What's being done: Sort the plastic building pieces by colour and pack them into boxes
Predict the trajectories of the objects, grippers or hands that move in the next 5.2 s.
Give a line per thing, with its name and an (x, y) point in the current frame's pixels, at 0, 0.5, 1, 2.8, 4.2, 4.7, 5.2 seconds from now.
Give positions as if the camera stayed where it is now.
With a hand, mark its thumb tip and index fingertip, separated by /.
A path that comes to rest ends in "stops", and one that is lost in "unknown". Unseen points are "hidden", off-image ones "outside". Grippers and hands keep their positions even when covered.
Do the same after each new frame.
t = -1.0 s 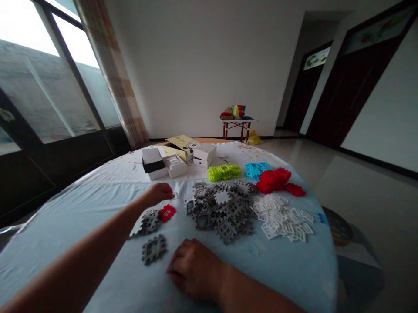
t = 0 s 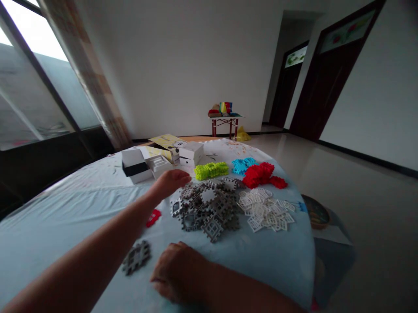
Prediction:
red plastic building piece: (153, 217) (151, 219) (159, 213) (263, 175) hidden hidden hidden
grey square building piece: (137, 257) (137, 257) (137, 257) (137, 257) (197, 191) hidden hidden
grey gear-shaped building piece: (114, 236) (114, 236) (114, 236) (114, 236) (114, 236) (114, 236) (118, 243)
left hand: (191, 180)/(189, 181) (158, 219)/(152, 213) (154, 219)/(157, 204) (121, 211)/(123, 208) (93, 212)/(105, 211) (88, 217)/(94, 210) (94, 217)/(100, 210)
right hand: (152, 292)/(154, 284) (152, 292)/(153, 285) (168, 242)/(170, 218) (259, 178)/(259, 170) (186, 196)/(187, 181) (137, 239)/(134, 223) (136, 248)/(129, 230)

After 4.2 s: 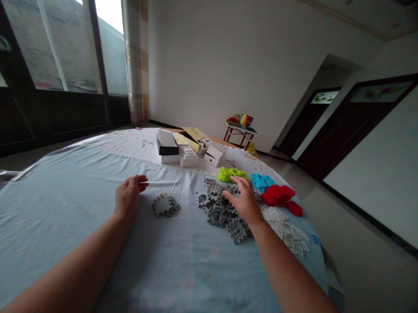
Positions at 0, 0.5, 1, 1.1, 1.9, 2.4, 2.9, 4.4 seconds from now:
grey gear-shaped building piece: (163, 205) (163, 205) (166, 212) (181, 205) hidden hidden hidden hidden
grey lattice building piece: (170, 209) (170, 209) (170, 209) (170, 209) (170, 209) (169, 212) (213, 191) hidden
grey toothed building piece: hidden hidden hidden (160, 204) (160, 204) (160, 204) (160, 204) (220, 185)
left hand: (139, 176)/(146, 178) (132, 178)/(135, 174) (136, 180)/(140, 176) stops
right hand: (225, 191)/(228, 178) (174, 213)/(173, 199) (171, 221)/(169, 203) (187, 213)/(183, 196) (203, 201)/(201, 189) (166, 224)/(166, 204) (211, 198)/(214, 183) (220, 190)/(217, 175)

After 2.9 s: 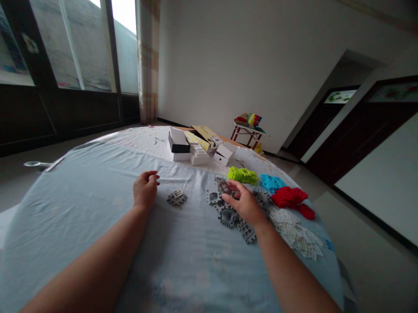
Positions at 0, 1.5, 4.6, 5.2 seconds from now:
grey toothed building piece: (176, 199) (234, 184) hidden hidden
small white square tile: (177, 194) (177, 194) (277, 210) hidden
right hand: (225, 195)/(227, 182) (233, 188)/(230, 174) (281, 213)/(277, 207) (277, 204)/(268, 200)

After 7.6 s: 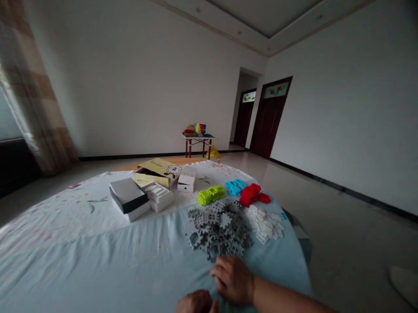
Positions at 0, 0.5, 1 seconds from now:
right hand: (217, 280)/(212, 277) (221, 287)/(218, 284) outside

